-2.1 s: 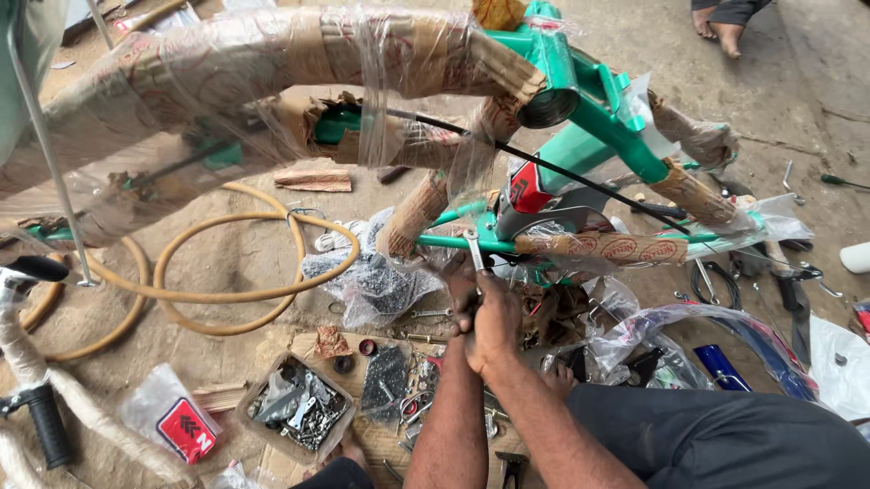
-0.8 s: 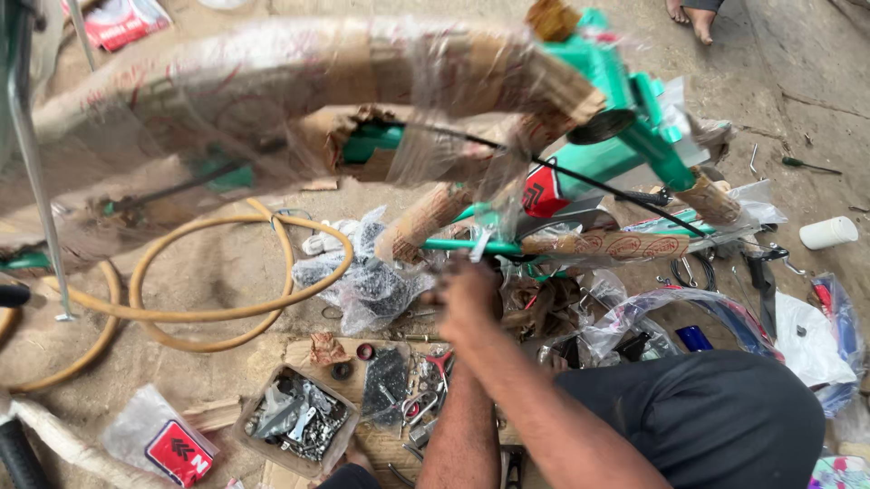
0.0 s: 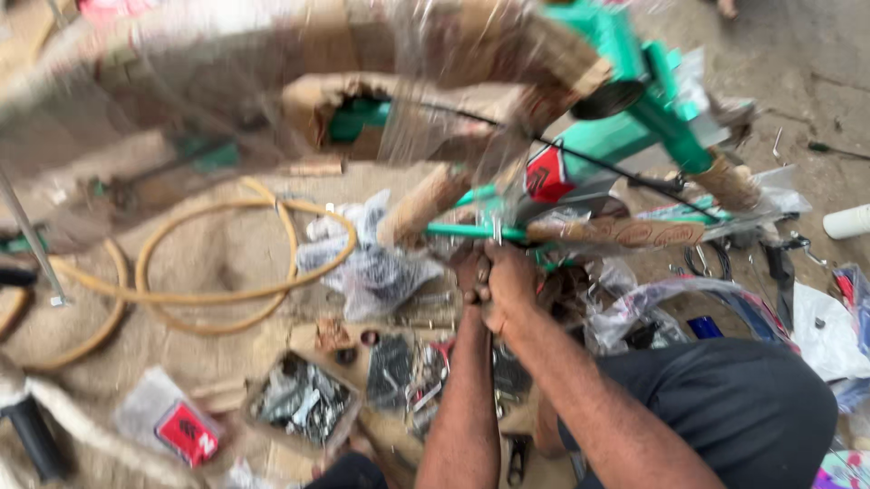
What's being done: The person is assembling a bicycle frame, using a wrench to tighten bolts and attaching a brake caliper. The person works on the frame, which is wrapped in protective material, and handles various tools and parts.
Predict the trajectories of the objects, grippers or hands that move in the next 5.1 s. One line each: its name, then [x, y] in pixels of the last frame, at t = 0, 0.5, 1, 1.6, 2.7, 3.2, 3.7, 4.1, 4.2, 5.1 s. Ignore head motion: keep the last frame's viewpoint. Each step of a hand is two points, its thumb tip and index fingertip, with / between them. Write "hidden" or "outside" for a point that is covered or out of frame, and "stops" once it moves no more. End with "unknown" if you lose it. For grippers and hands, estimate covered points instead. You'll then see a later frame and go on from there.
silver open-end wrench: [498, 236] [492, 230] [485, 222] hidden [588, 244] [537, 191] hidden hidden hidden [541, 280]
teal bicycle frame in protective wrapping: [489, 147] [489, 147] [489, 147] [489, 147] [408, 120] [403, 114] [435, 158] stops
dirty brown rag: [561, 294] [561, 294] [561, 294] [561, 294] [561, 294] [561, 294] [561, 294] [561, 294] [561, 294] [531, 288]
left hand: [489, 231]/[492, 229] [453, 247]/[451, 249] [454, 230]/[451, 234] [460, 258]/[463, 255] [411, 199]/[419, 209] [389, 136]/[393, 138] [448, 287]/[443, 256] [406, 442]/[400, 407] [408, 431]/[404, 397] [484, 352]/[484, 327]
right hand: [497, 241]/[485, 249] [487, 234]/[473, 238] [477, 233]/[470, 237] [415, 255]/[407, 249] [564, 264]/[555, 258] [526, 206]/[515, 203] [442, 253]/[432, 244] [470, 358]/[449, 353] [473, 371]/[449, 361] [529, 287]/[539, 274]

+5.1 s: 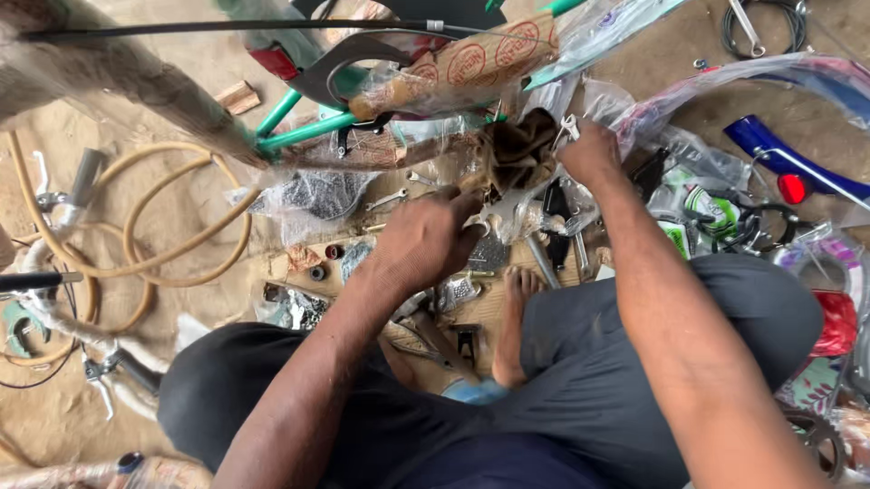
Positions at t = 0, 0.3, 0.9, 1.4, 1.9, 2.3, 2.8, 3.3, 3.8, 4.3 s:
silver open-end wrench: [570, 132] [526, 136] hidden hidden [634, 108] [591, 96] [517, 112] [513, 113] [510, 115] [500, 140]
black kickstand with bolted clamp: hidden hidden hidden hidden hidden [502, 198] [414, 171] [319, 166] [338, 139] [374, 190]
long clear plastic sleeve: hidden hidden [547, 159] [547, 159] [592, 102] [499, 177] [391, 136] [223, 160] [263, 132] [322, 204]
dirty brown rag: [517, 152] [496, 162] [482, 217] stops
left hand: [474, 234]/[472, 210] [452, 235]/[453, 236] [452, 262]/[450, 259] [448, 251]/[452, 239] [461, 212]/[463, 198] [534, 209]/[524, 177] [413, 142]/[430, 155] [145, 139]/[232, 107] [324, 131]/[349, 107] [438, 191]/[417, 142]
right hand: [556, 145]/[568, 125] [515, 161]/[531, 125] [549, 160]/[569, 152] [540, 154]/[545, 158] [618, 95]/[612, 99] [591, 89]/[567, 124] [489, 134]/[480, 122] [461, 178]/[446, 159] [477, 139]/[481, 140] [461, 176]/[458, 159]

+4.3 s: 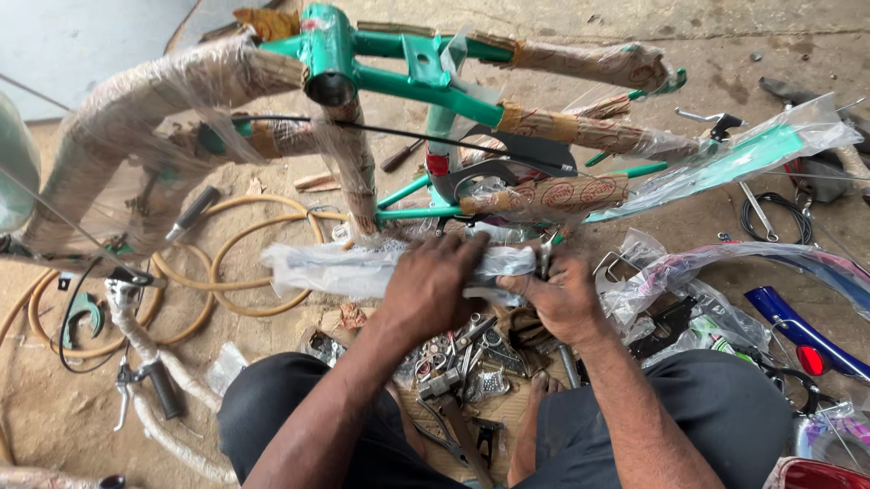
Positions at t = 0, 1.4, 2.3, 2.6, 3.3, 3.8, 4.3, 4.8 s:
silver open-end wrench: [545, 259] [538, 235] [534, 241] [515, 241] [827, 242] [580, 235] [666, 77] [619, 88]
teal bicycle frame in protective wrapping: [347, 156] [347, 156] [347, 156] [347, 156] [347, 156] [347, 156] [332, 152] [325, 174]
black kickstand with bolted clamp: [428, 274] [467, 257] [470, 235] [471, 238] [672, 210] [490, 280] [501, 252] [508, 249]
long clear plastic sleeve: [387, 272] [396, 263] [391, 274] [387, 286] [312, 250] [233, 357] stops
left hand: [485, 288]/[478, 243] [461, 261]/[462, 236] [472, 244]/[457, 221] [475, 256]/[466, 221] [304, 291]/[284, 270] [348, 281]/[315, 231] [545, 235]/[537, 230] [554, 243]/[539, 235]
right hand: [506, 282]/[505, 267] [525, 238]/[513, 244] [499, 236]/[499, 226] [488, 244]/[485, 236] [849, 194]/[787, 191] [551, 213]/[538, 230] [634, 81]/[646, 64] [587, 106]/[608, 88]

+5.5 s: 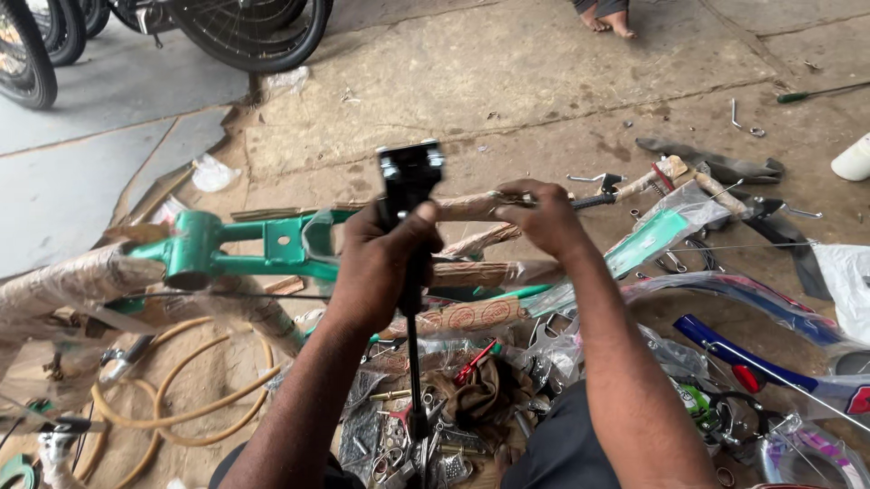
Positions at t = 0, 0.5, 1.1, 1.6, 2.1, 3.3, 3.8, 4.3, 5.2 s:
teal bicycle frame in protective wrapping: [252, 306] [252, 310] [258, 316] [261, 303] [270, 307] stops
black kickstand with bolted clamp: [411, 278] [442, 281] [451, 279] [453, 274] [463, 280] stops
left hand: [436, 211]/[434, 227] [478, 210]/[466, 219] [488, 206]/[476, 217] [492, 202]/[478, 214] [509, 205]/[497, 215] [515, 213]/[501, 216] [517, 209]/[503, 214] [517, 207]/[502, 212] [507, 202]/[492, 211]
right hand: [504, 212]/[503, 195] [485, 207]/[485, 208] [540, 207]/[542, 191] [524, 173]/[524, 167] [515, 191]/[518, 185] [517, 196]/[528, 192] [522, 207]/[516, 190] [530, 194]/[537, 189] [508, 190]/[514, 187]

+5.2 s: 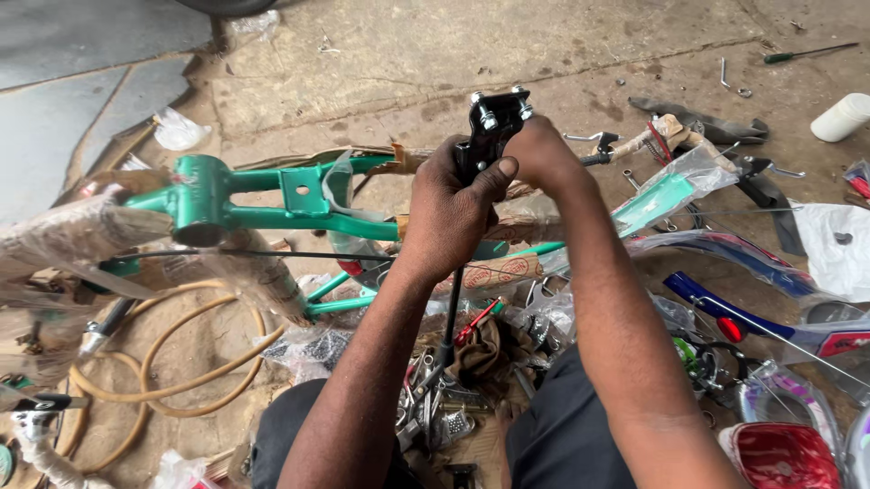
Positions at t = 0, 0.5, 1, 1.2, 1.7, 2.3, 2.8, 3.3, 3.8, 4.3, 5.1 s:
black kickstand with bolted clamp: [462, 244] [473, 277] [463, 311] [465, 319] [456, 322] [438, 334] [424, 345] [430, 334] [425, 325] [422, 327] [409, 359]
left hand: [512, 159]/[494, 169] [545, 261]/[530, 235] [514, 303]/[504, 298] [502, 305]/[492, 311] [492, 300]/[492, 304] [474, 302]/[476, 324] [460, 311]/[453, 329] [456, 301]/[461, 299] [468, 333]/[467, 283] [456, 331]/[451, 285] [457, 342]/[452, 329]
right hand: [500, 150]/[506, 147] [624, 185]/[596, 200] [560, 253]/[527, 266] [541, 261]/[519, 265] [516, 268]/[505, 273] [501, 279]/[488, 282] [487, 278]/[472, 298] [497, 287]/[484, 308] [486, 307]/[480, 315] [480, 332]/[455, 306] [480, 298]/[452, 308]

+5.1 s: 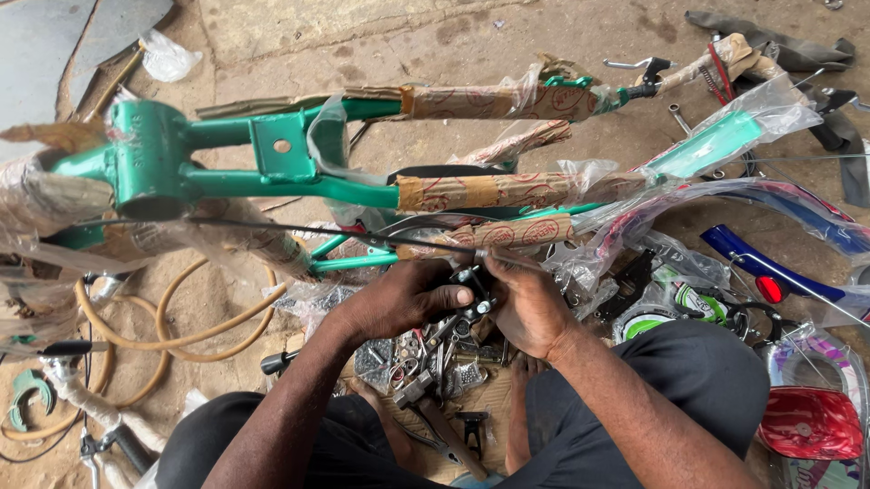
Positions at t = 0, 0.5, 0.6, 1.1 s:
black kickstand with bolted clamp: [421, 310] [438, 327] [445, 329] [484, 349]
left hand: [471, 295]/[466, 279] [479, 292]/[476, 251] [480, 296]/[483, 262] [490, 301]/[467, 244]
right hand: [497, 250]/[467, 258] [515, 234]/[496, 247] [526, 232]/[511, 245] [504, 242]/[494, 252]

